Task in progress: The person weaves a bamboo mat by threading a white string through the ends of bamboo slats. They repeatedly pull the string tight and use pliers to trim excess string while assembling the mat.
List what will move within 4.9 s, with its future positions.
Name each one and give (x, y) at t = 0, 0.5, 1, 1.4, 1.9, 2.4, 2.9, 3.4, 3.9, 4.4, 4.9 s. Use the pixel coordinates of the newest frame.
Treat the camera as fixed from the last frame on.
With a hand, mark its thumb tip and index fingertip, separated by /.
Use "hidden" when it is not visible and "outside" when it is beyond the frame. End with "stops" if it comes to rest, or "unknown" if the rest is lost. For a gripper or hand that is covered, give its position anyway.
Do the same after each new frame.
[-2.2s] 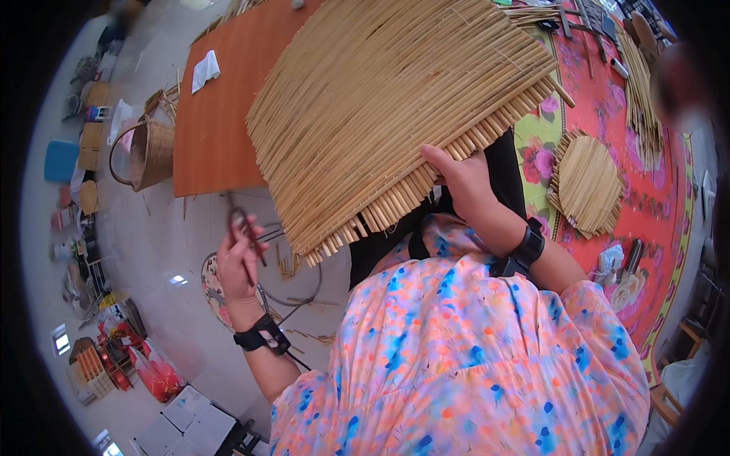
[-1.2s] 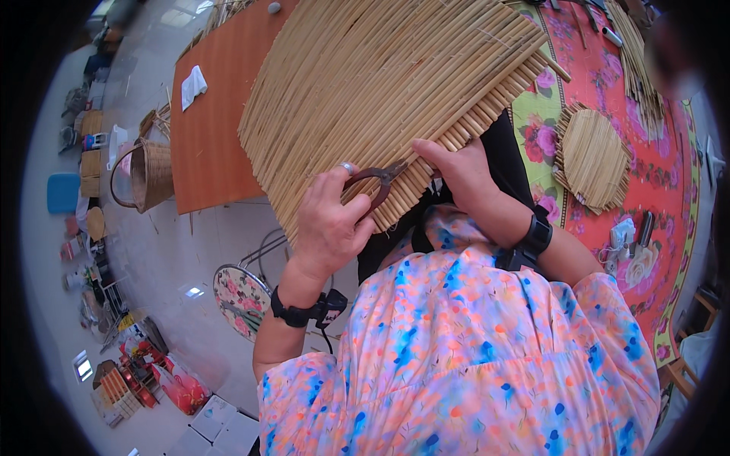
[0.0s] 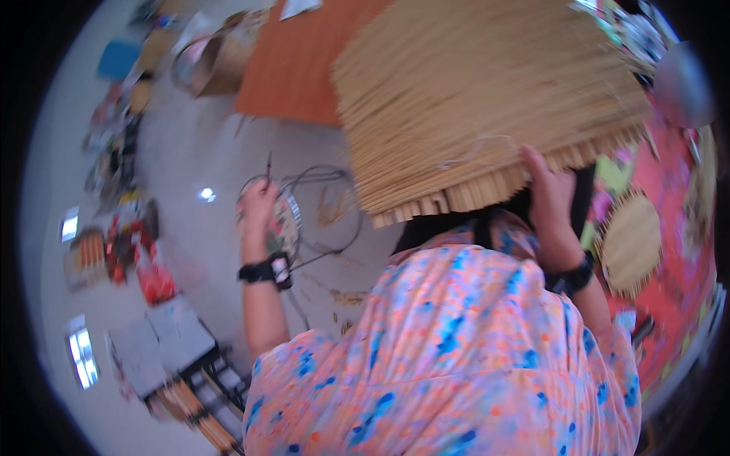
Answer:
large bamboo slat mat: (479, 97) (480, 92) (493, 90) (495, 92) (496, 98) (494, 101) (495, 95) (493, 104) (488, 100) (489, 92) (463, 47)
dark metal pliers: (268, 177) (271, 205) (300, 212) stops
white string: (479, 146) (479, 146) (466, 124) (456, 107) (442, 86) (436, 99) (460, 110) (499, 130) (493, 120) (439, 107) (403, 58)
left hand: (276, 188)/(273, 194) (283, 201)/(268, 206) (490, 160)/(509, 146) (491, 143)/(488, 135) (480, 148)/(497, 136) (472, 171)/(468, 169) (539, 93)/(547, 111) (531, 57)/(539, 67) (450, 100)/(458, 82) (489, 160)/(483, 154) (405, 60)/(409, 64)
right hand: (523, 150)/(527, 150) (518, 148)/(522, 148) (513, 151)/(514, 146) (510, 151)/(513, 142) (510, 151)/(513, 140) (511, 151)/(514, 140) (506, 154)/(514, 143) (508, 148)/(513, 140) (510, 150)/(515, 139) (520, 148)/(516, 135) (459, 138)/(493, 37)

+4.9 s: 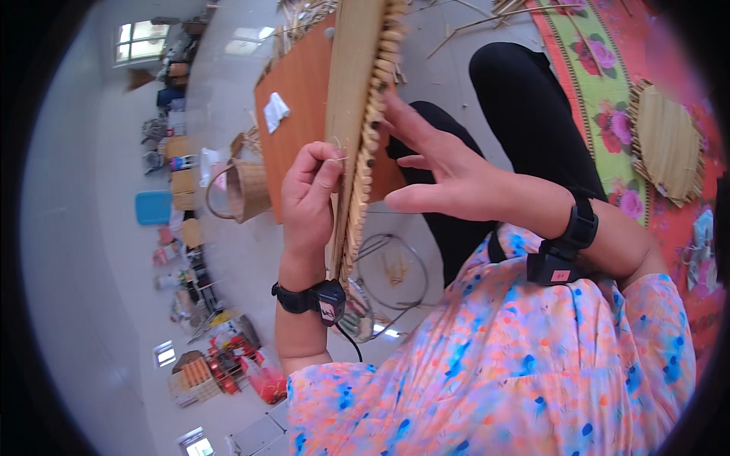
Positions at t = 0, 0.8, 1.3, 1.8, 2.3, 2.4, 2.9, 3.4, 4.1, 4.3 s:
large bamboo slat mat: (359, 120) (244, 126) (413, 101) (433, 104) (425, 97) (425, 93) (429, 99) (430, 102) (386, 95) (294, 84)
white string: (340, 148) (360, 155) (371, 159) (376, 156) (365, 144) (363, 142) (395, 130) (370, 133) (374, 106) (374, 106)
left hand: (332, 159)/(339, 157) (226, 187)/(231, 163) (436, 140)/(434, 142) (453, 156)/(449, 159) (433, 123)/(439, 147) (428, 112)/(435, 138) (470, 113)/(471, 134) (425, 109)/(432, 111) (396, 174)/(385, 126) (299, 176)/(272, 139)
right hand: (387, 202)/(377, 87) (271, 231)/(230, 124) (458, 188)/(473, 100) (530, 147)/(520, 128) (493, 152)/(464, 119) (492, 152)/(465, 122) (504, 152)/(478, 126) (508, 156)/(475, 129) (510, 152)/(483, 120) (496, 157)/(472, 137)

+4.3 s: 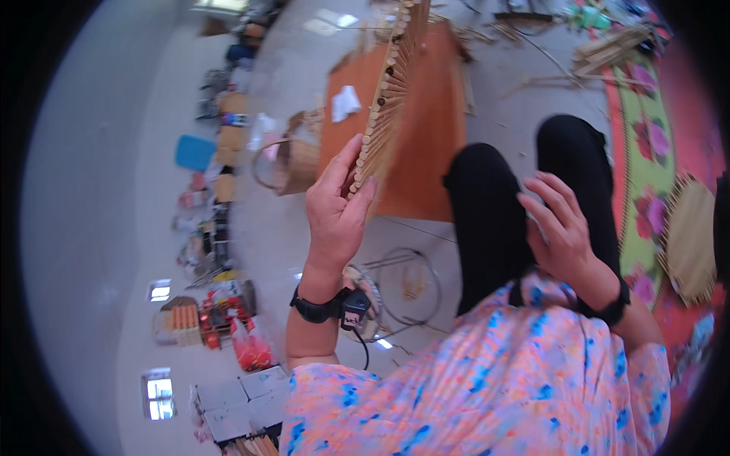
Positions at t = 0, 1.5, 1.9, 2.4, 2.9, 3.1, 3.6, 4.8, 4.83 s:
large bamboo slat mat: (390, 97) (283, 156) (384, 147) (502, 168) (506, 162) (501, 164) (502, 162) (485, 164) (485, 164)
white string: (454, 141) (454, 141) (454, 141) (454, 141) (451, 192) (449, 190) (457, 173) (500, 208) (501, 208)
left hand: (372, 181)/(356, 139) (263, 235)/(252, 211) (381, 262)/(362, 226) (508, 264)/(516, 231) (519, 211)/(518, 206) (522, 214)/(518, 208) (522, 208)/(518, 218) (421, 201)/(418, 199) (423, 200)/(420, 198)
right hand: (541, 217)/(527, 195) (522, 214)/(510, 205) (516, 228)/(508, 191) (555, 220)/(545, 198) (557, 226)/(572, 229) (550, 225)/(560, 212) (545, 224)/(545, 198) (557, 221)/(547, 196) (556, 221)/(543, 198)

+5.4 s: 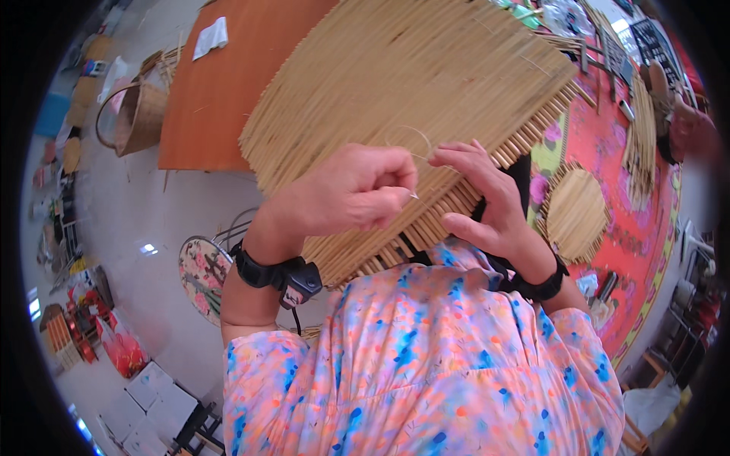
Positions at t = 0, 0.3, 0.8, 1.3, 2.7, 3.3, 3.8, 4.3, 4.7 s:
large bamboo slat mat: (405, 114) (415, 111) (422, 108) (422, 108) (407, 110) (441, 83) (643, 119) (524, 66) (487, 75)
white string: (411, 142) (456, 186) (451, 173) (463, 170) (415, 153) (404, 158) (340, 242) (295, 180) (268, 149)
thin metal needle: hidden hidden hidden hidden hidden (333, 140) (133, 289) (135, 198) (246, 164)
left hand: (403, 195)/(400, 197) (440, 184)/(440, 187) (434, 183)/(432, 184) (437, 186)/(433, 183) (379, 131)/(386, 132) (320, 129)/(334, 116) (163, 288)/(184, 263) (107, 207)/(119, 178) (62, 257)/(60, 242)
right hand: (440, 221)/(440, 159) (440, 197)/(442, 182) (439, 192)/(437, 155) (460, 181)/(457, 138) (486, 138)/(472, 133) (507, 129)/(512, 144) (651, 188)/(635, 181) (553, 90)/(561, 120) (516, 112)/(528, 133)

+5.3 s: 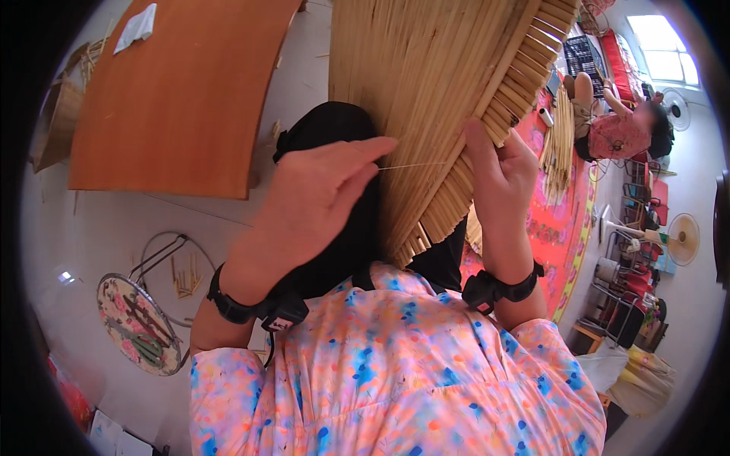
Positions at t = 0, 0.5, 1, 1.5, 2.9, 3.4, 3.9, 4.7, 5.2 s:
large bamboo slat mat: (439, 91) (445, 100) (443, 98) (445, 99) (427, 86) (392, 38) (386, 40) (377, 42) (377, 44)
white string: (411, 165) (425, 164) (427, 164) (428, 163) (398, 160) (329, 170) hidden hidden hidden
thin metal needle: (394, 168) (421, 165) (425, 164) (426, 163) (401, 153) (324, 163) hidden hidden hidden
left hand: (373, 171)/(386, 148) (390, 178)/(397, 166) (391, 176)/(402, 162) (397, 178)/(403, 167) (368, 155)/(383, 148) (311, 153)/(320, 145) (291, 158)/(292, 149) (283, 161)/(289, 153) (280, 166)/(283, 156)
right hand: (463, 125)/(474, 146) (449, 180)/(462, 177) (454, 188)/(466, 189) (452, 190)/(472, 201) (419, 191)/(438, 144) (390, 225)/(416, 146) unknown

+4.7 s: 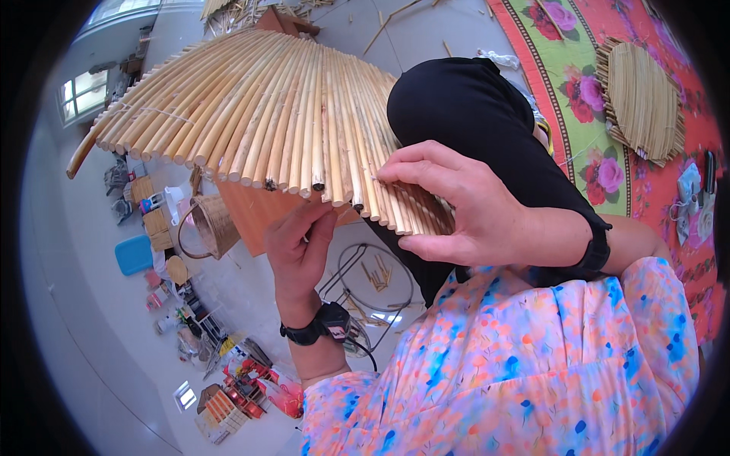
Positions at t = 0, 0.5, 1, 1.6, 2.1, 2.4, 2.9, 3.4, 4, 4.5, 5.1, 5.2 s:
large bamboo slat mat: (279, 114) (283, 114) (327, 123) (369, 96) (385, 75) (385, 70) (369, 88) (279, 111) (279, 107) (275, 107) (274, 110) (272, 112)
white string: hidden hidden (372, 188) (387, 168) (383, 174) (386, 173) (386, 173) (361, 202) hidden hidden hidden hidden
thin metal needle: hidden hidden (367, 178) (386, 160) (382, 163) (384, 159) (385, 161) (353, 194) hidden hidden hidden hidden
left hand: (329, 214)/(327, 207) (330, 217)/(327, 210) (349, 200)/(354, 180) (364, 186)/(366, 171) (366, 180)/(368, 165) (370, 180)/(367, 167) (365, 180)/(368, 165) (339, 200)/(342, 189) (337, 203)/(334, 195) (334, 202)/(333, 191) (339, 200)/(335, 192) (339, 198)/(335, 191)
right hand: (410, 241)/(383, 171) (407, 239)/(373, 157) (406, 231)/(383, 142) (445, 200)/(411, 124) (465, 188)/(439, 131) (464, 197)/(443, 131) (444, 205)/(411, 127) (405, 238)/(370, 155) (405, 245)/(367, 153) (405, 244)/(366, 155) (408, 236)/(368, 159) (408, 235)/(368, 161)

